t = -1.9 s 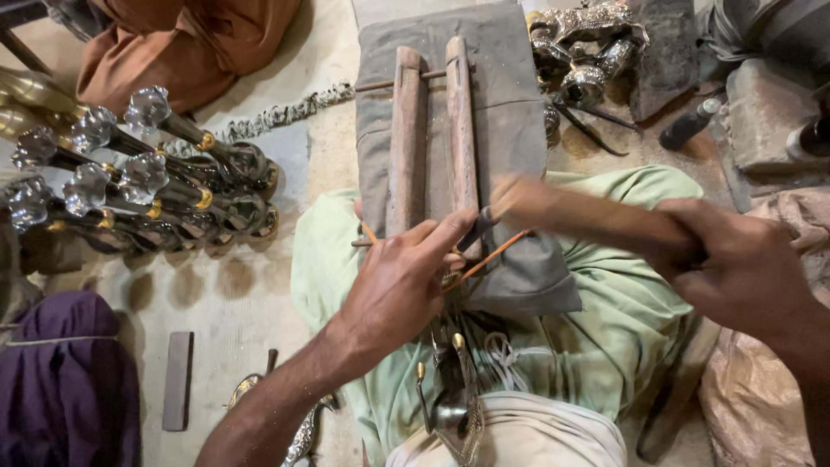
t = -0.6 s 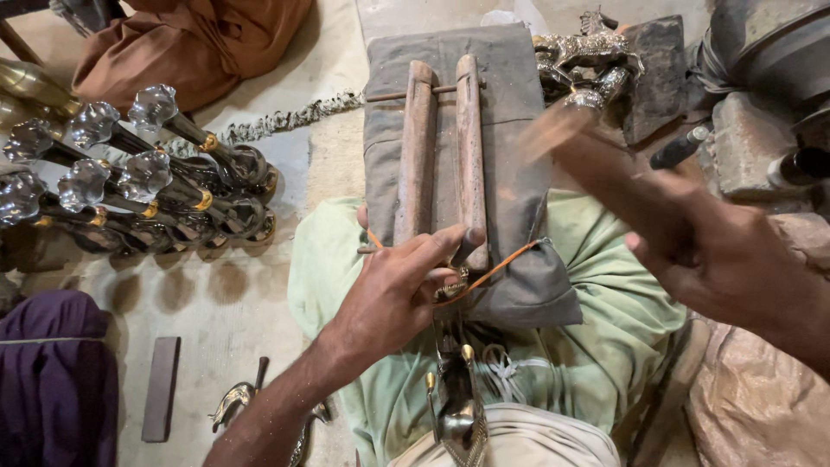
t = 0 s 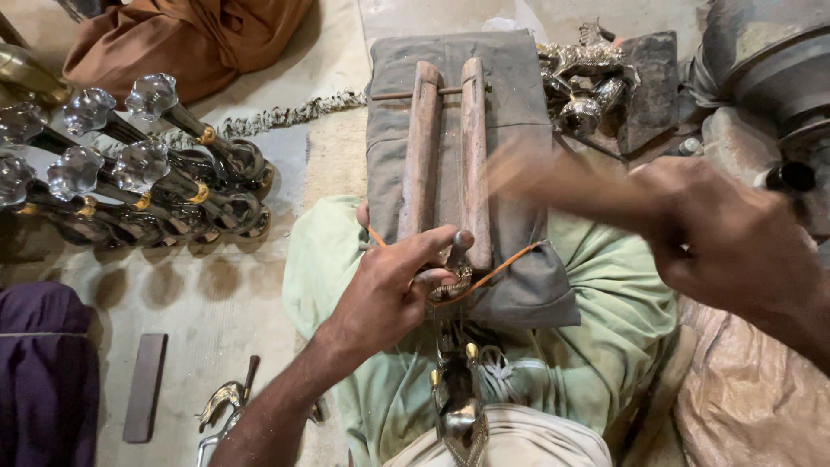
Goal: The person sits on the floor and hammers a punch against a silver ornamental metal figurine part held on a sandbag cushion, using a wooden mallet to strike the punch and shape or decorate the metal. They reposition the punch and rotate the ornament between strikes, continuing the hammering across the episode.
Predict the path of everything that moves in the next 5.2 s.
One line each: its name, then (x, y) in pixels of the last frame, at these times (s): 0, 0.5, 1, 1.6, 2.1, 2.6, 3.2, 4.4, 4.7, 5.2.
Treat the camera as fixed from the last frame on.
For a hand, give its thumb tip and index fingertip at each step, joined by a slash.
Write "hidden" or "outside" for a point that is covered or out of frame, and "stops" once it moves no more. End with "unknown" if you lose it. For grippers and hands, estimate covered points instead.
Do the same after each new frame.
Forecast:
wooden mallet stick: (597, 192) (588, 196) (573, 179) (542, 178) (534, 210) (499, 205) (457, 205) (578, 147) (449, 220) (437, 329)
dark metal punch: (456, 252) (450, 250) (442, 257) (424, 257) (415, 268) (418, 266) (402, 270) (394, 278) (379, 273) (350, 265)
left hand: (417, 278)/(458, 227) (417, 276)/(449, 230) (414, 278)/(441, 237) (423, 275)/(424, 246) (415, 276)/(423, 243) (411, 277)/(406, 237) (411, 280)/(406, 252) (408, 286)/(391, 260) (406, 284)/(400, 265) (380, 269)/(339, 243)
right hand: (654, 225)/(648, 177) (656, 207)/(661, 160) (660, 199)/(644, 156) (641, 194)/(619, 151) (625, 204)/(584, 154) (575, 195)/(537, 160) (540, 197)/(509, 149) (432, 219)/(416, 167) (436, 225)/(418, 176) (537, 338)/(516, 321)

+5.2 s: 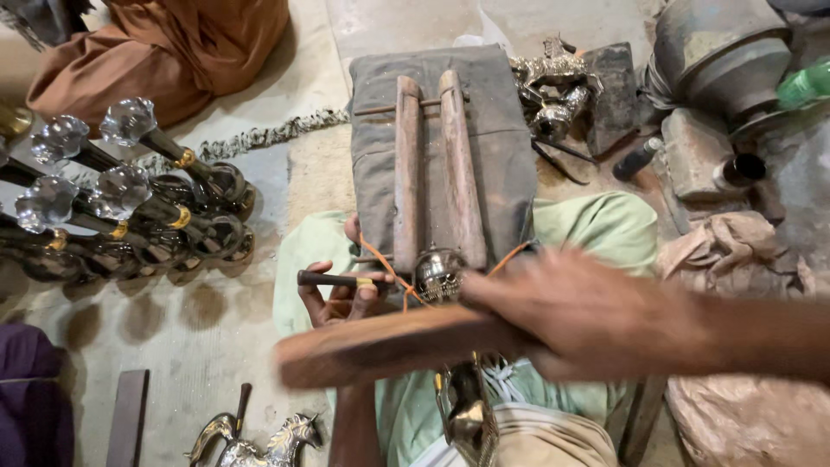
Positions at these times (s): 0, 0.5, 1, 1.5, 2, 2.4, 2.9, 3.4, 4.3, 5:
wooden mallet stick: (434, 337) (528, 339) (552, 347) (471, 181) (442, 173) (362, 123) (399, 130) (467, 189) (537, 226) (574, 196)
dark metal punch: (340, 280) (373, 273) (397, 276) (397, 283) (401, 289) (393, 285) (393, 285) (402, 291) hidden (418, 270)
left hand: (371, 282)/(328, 259) (404, 289)/(369, 249) (429, 289)/(396, 253) (431, 294)/(398, 262) (427, 297)/(397, 274) (425, 295)/(396, 273) (423, 298)/(396, 275) (422, 302)/(398, 274) (414, 291)/(440, 281) (422, 285)/(425, 258)
right hand: (532, 336)/(510, 321) (543, 462)/(510, 390) (566, 440)/(533, 374) (553, 167)/(498, 131) (492, 129)/(449, 114) (506, 109)/(462, 94) (523, 130)/(511, 111) (534, 152)/(503, 121) (625, 207)/(596, 165) (658, 203)/(616, 147)

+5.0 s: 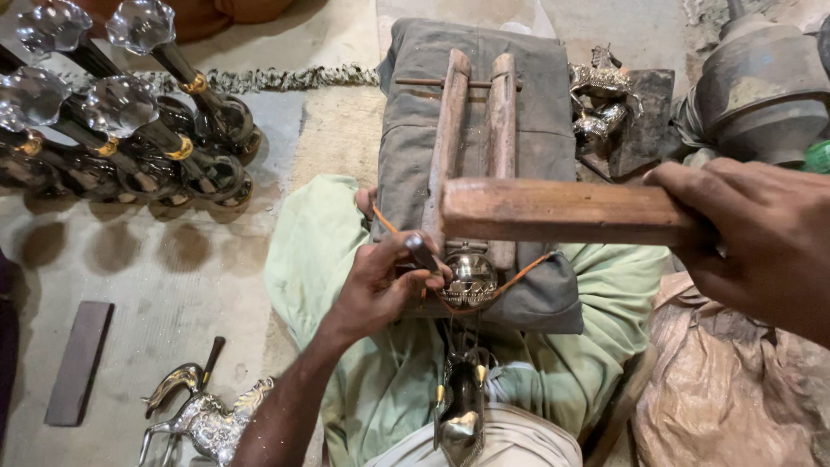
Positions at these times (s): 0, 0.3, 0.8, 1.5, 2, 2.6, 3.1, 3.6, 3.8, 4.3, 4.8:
wooden mallet stick: (597, 214) (544, 135) (535, 187) (542, 203) (526, 210) (570, 233) (614, 239) (638, 128) (568, 160) (572, 221) (584, 220)
dark metal punch: (424, 256) (409, 258) (412, 262) (423, 270) hidden hidden (471, 258) (435, 251) (437, 252) (434, 262) (435, 263)
left hand: (425, 272)/(433, 245) (419, 272)/(415, 249) (418, 274)/(418, 252) (415, 276)/(425, 257) (403, 280)/(433, 258) (429, 267)/(450, 235) (445, 277)/(484, 251) (420, 272)/(439, 235) (420, 271)/(439, 243) (415, 277)/(435, 257) (419, 276)/(445, 256)
right hand: (678, 239)/(653, 175) (618, 196)/(612, 123) (623, 167)/(592, 134) (613, 178)/(602, 145) (614, 209)/(612, 161) (655, 235)/(645, 192) (688, 257)/(682, 216) (636, 222)/(658, 177) (646, 216)/(641, 153) (665, 236)/(650, 186) (650, 243)/(651, 195)

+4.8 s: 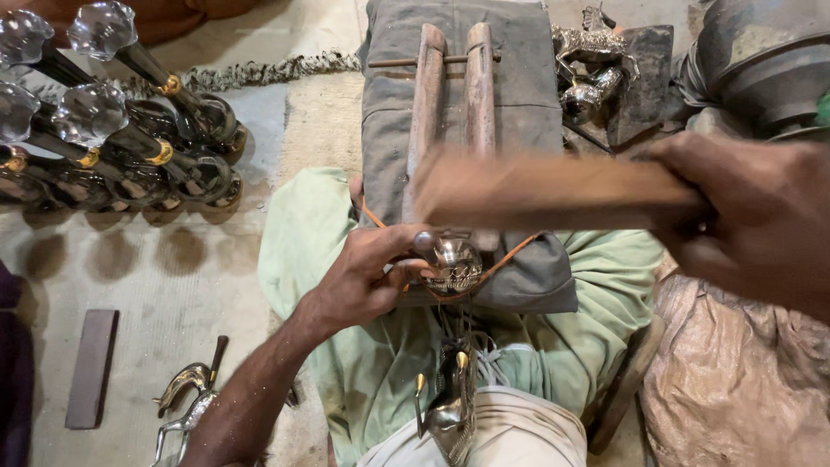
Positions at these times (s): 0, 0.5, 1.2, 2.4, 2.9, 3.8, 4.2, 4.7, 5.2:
wooden mallet stick: (577, 195) (584, 220) (625, 247) (623, 192) (658, 172) (755, 99) (640, 198) (632, 192) (632, 208)
dark metal punch: (427, 249) (434, 253) (477, 252) (480, 249) (486, 241) (486, 238) (480, 229) (497, 241) (492, 250)
left hand: (412, 264)/(435, 242) (422, 265)/(443, 239) (430, 271)/(479, 231) (433, 267)/(480, 225) (436, 261)/(486, 220) (440, 260)/(489, 219) (457, 254)/(493, 213) (439, 279)/(493, 218) (437, 275)/(492, 226)
right hand: (647, 214)/(646, 163) (677, 228)/(666, 192) (665, 254)/(670, 199) (689, 191)/(698, 129) (696, 186)/(711, 139) (706, 172)/(726, 145) (717, 183)/(701, 151) (679, 186)/(696, 158) (689, 200)/(697, 178)

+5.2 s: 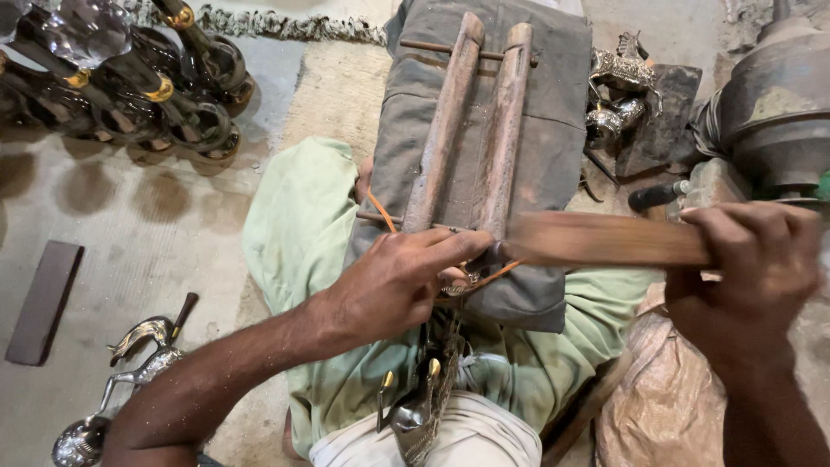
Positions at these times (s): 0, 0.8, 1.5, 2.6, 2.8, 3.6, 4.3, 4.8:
wooden mallet stick: (629, 243) (628, 248) (623, 243) (689, 254) (642, 237) (709, 245) (697, 286) (712, 307)
dark metal punch: (488, 258) (487, 260) (493, 259) (498, 259) (497, 258) (488, 257) (501, 240) (523, 281)
left hand: (427, 273)/(493, 235) (427, 277)/(496, 234) (425, 273)/(498, 233) (433, 272)/(503, 233) (433, 268)/(501, 230) (430, 275)/(495, 233) (472, 252)/(529, 234) (474, 279)/(540, 270)
right hand: (684, 245)/(698, 226) (693, 252)/(702, 230) (699, 256)/(694, 231) (706, 249)/(721, 226) (700, 254)/(721, 232) (737, 262)/(747, 226) (650, 319)/(707, 296) (608, 310)/(626, 318)

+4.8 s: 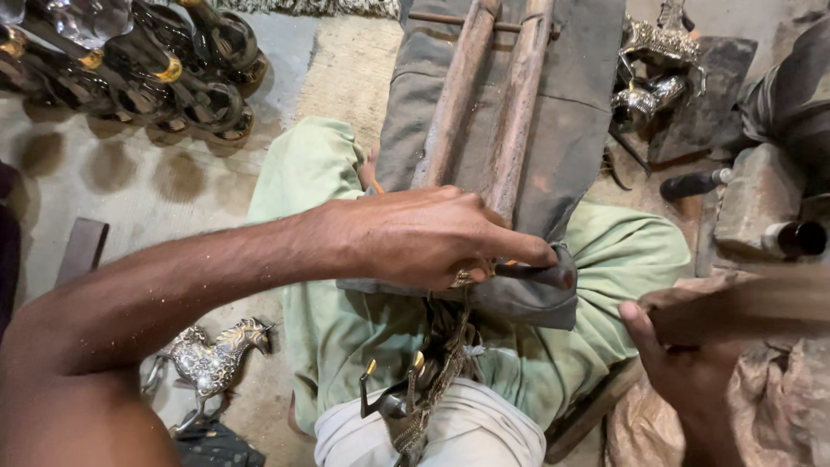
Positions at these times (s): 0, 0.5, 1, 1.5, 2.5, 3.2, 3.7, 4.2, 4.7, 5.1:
wooden mallet stick: (746, 309) (655, 265) (801, 256) (666, 265) (818, 267) (670, 272) (778, 212) (786, 195) (660, 226) (780, 241)
dark metal punch: (534, 274) (512, 249) (527, 241) (532, 247) (543, 258) (540, 240) (519, 245) stops
left hand: (483, 269)/(553, 262) (447, 256)/(516, 229) (469, 263)/(530, 216) (478, 262)/(548, 224) (484, 260)/(571, 246) (470, 254)/(544, 224) (445, 270)/(522, 217) (451, 258)/(525, 214) stops
right hand: (629, 306)/(647, 315) (647, 303)/(694, 282) (696, 281)/(721, 271) (689, 302)/(728, 270) (680, 306)/(719, 300) (658, 309)/(713, 269) (696, 267)/(716, 214) (703, 249)/(723, 236) (728, 244)/(731, 225) (715, 230)/(754, 208)

